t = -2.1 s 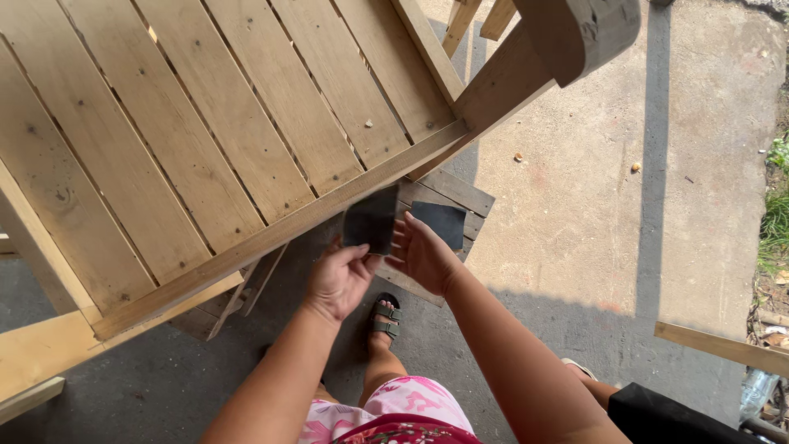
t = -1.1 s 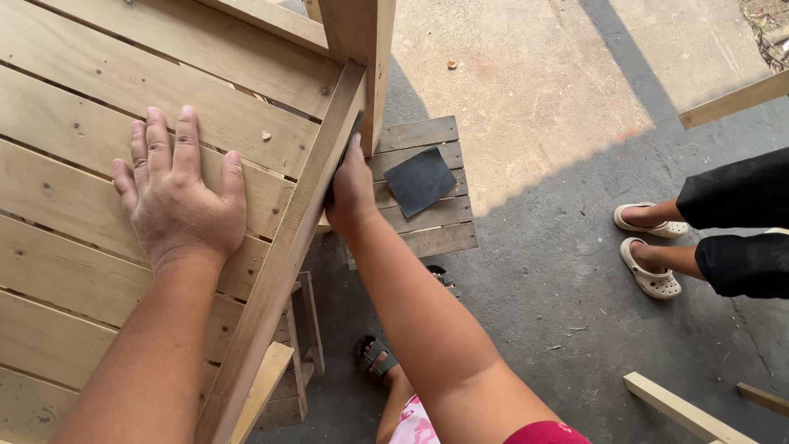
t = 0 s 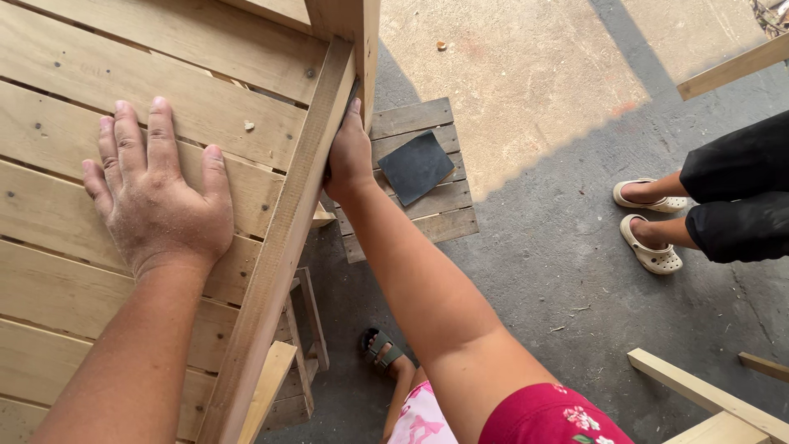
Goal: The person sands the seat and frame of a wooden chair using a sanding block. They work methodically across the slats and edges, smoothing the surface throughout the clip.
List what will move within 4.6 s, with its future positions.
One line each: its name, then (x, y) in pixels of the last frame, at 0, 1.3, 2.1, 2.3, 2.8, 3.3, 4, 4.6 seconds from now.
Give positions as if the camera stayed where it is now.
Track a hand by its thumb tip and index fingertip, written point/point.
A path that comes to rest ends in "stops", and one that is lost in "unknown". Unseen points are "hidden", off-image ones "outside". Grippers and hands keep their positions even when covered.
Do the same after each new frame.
dark folded sandpaper piece: (350, 104) (304, 239) (281, 277) (313, 183) (299, 216) (159, 336) (197, 299) (259, 339)
left hand: (213, 150)/(157, 101) (222, 107)/(176, 83) outside/(295, 419) outside outside/(168, 412) outside (40, 399)/(73, 394) (34, 408)/(61, 407)
right hand: (359, 96)/(322, 108) (301, 266)/(298, 240) (276, 283)/(306, 233) (284, 225)/(332, 173) (280, 258)/(305, 213) (215, 355)/(188, 360) (233, 337)/(220, 328) (229, 344)/(214, 336)

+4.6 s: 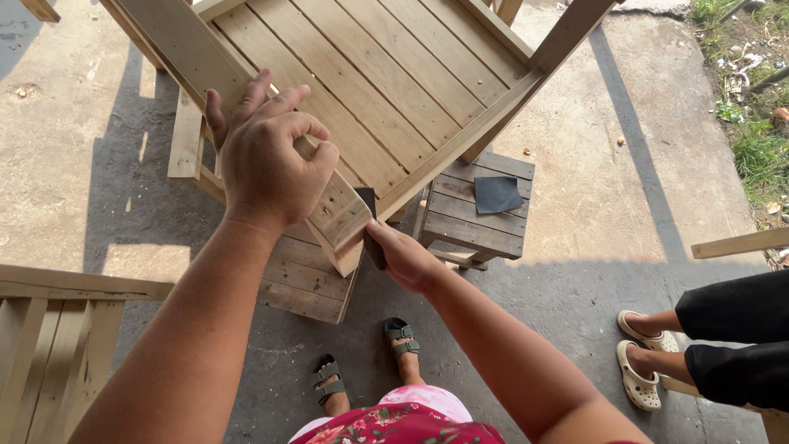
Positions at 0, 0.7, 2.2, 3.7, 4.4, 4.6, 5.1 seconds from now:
dark folded sandpaper piece: (369, 222) hidden (393, 228) hidden (400, 229) (406, 242) (402, 228)
left hand: (322, 137)/(322, 150) (325, 138)/(326, 150) (336, 124)/(339, 142) (358, 108)/(368, 109) (357, 112)/(366, 120) (357, 113)/(365, 118) (359, 121)/(362, 128)
right hand: (359, 207)/(338, 208) (353, 196)/(334, 183) (385, 235)/(380, 185) (404, 234)/(391, 198) (394, 233)/(384, 205) (408, 218)/(394, 201) (389, 189)/(371, 189)

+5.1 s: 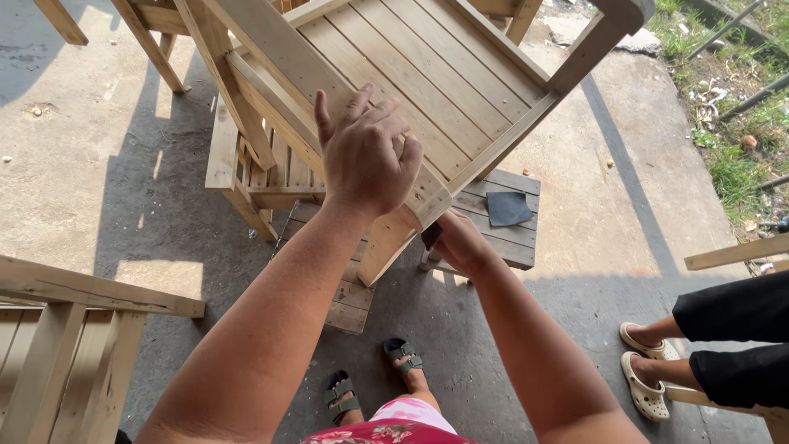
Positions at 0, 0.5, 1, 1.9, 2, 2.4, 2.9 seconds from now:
left hand: (407, 132)/(404, 139) (411, 144)/(390, 139) (414, 144)/(394, 137) (408, 148)/(389, 136) (405, 147)/(388, 137) (400, 142)/(388, 134) (401, 142)/(390, 136)
right hand: (420, 197)/(401, 198) (411, 196)/(394, 194) (412, 197)/(393, 200) (418, 196)/(394, 200) (410, 192)/(389, 197) (421, 184)/(397, 189) (401, 187)/(384, 192)

